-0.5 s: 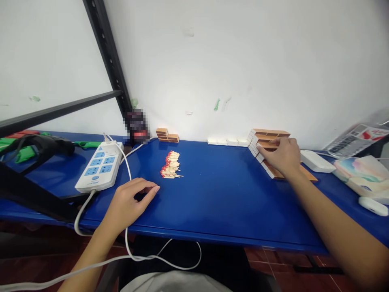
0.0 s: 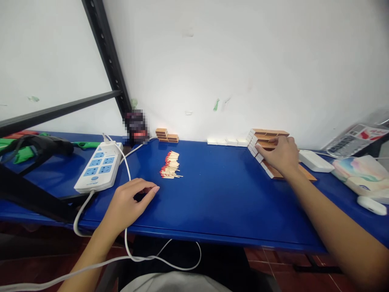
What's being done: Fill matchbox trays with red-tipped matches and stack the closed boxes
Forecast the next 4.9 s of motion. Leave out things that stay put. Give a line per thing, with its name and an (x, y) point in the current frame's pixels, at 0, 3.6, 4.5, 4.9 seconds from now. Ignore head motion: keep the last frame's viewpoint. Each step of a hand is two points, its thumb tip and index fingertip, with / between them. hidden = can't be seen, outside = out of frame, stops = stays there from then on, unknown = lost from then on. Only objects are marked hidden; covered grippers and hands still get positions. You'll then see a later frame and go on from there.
white matchbox tray: (212, 141) (212, 141) (205, 145) (203, 146)
left hand: (157, 189)/(157, 190) (155, 170)/(155, 165) (151, 173)/(153, 174) (153, 175)/(155, 176)
right hand: (257, 146)/(270, 143) (299, 147)/(308, 153) (194, 136)/(195, 136) (205, 147)/(206, 148)

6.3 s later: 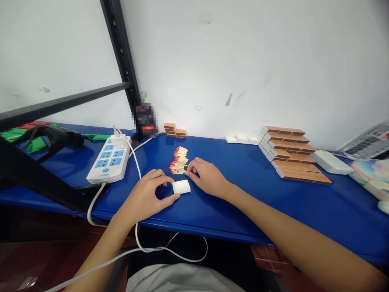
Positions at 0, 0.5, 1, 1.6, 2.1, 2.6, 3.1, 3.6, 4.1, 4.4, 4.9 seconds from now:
red-tipped match: (182, 172) (182, 172) (179, 187) hidden hidden hidden hidden hidden hidden hidden hidden
right hand: (187, 172)/(189, 174) (188, 170)/(190, 173) (184, 179)/(184, 181) (183, 174)/(184, 176) (180, 174)/(180, 175) (184, 174)/(185, 173) (183, 177)/(183, 177) (183, 176)/(185, 178) (186, 176)/(187, 178) (188, 175)/(189, 176) (187, 178)/(187, 180)

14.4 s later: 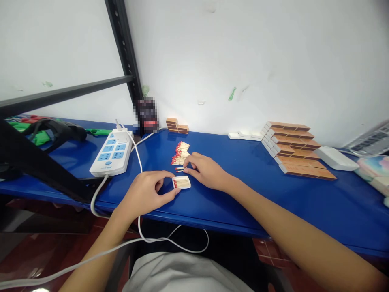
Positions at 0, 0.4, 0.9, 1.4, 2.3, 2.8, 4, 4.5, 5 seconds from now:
right hand: (185, 170)/(186, 169) (187, 167)/(188, 169) (185, 167)/(185, 170) (181, 167)/(176, 166) (184, 168)/(184, 170) (184, 169)/(184, 172) (184, 168)/(184, 171) (185, 171)/(185, 173) (182, 176)/(182, 178)

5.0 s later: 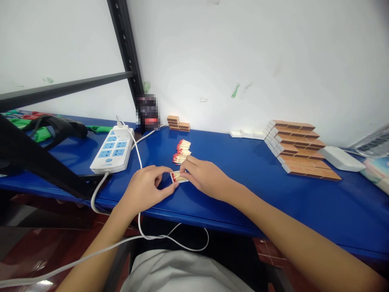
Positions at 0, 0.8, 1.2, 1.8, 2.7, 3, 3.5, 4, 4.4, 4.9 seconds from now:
right hand: (183, 174)/(183, 176) (183, 174)/(186, 177) (187, 165)/(185, 165) (187, 166)/(187, 168) (186, 166)/(185, 166) (186, 167)/(187, 169) (182, 164)/(186, 168) (184, 164)/(186, 167) (184, 164)/(185, 167) (187, 164)/(189, 167)

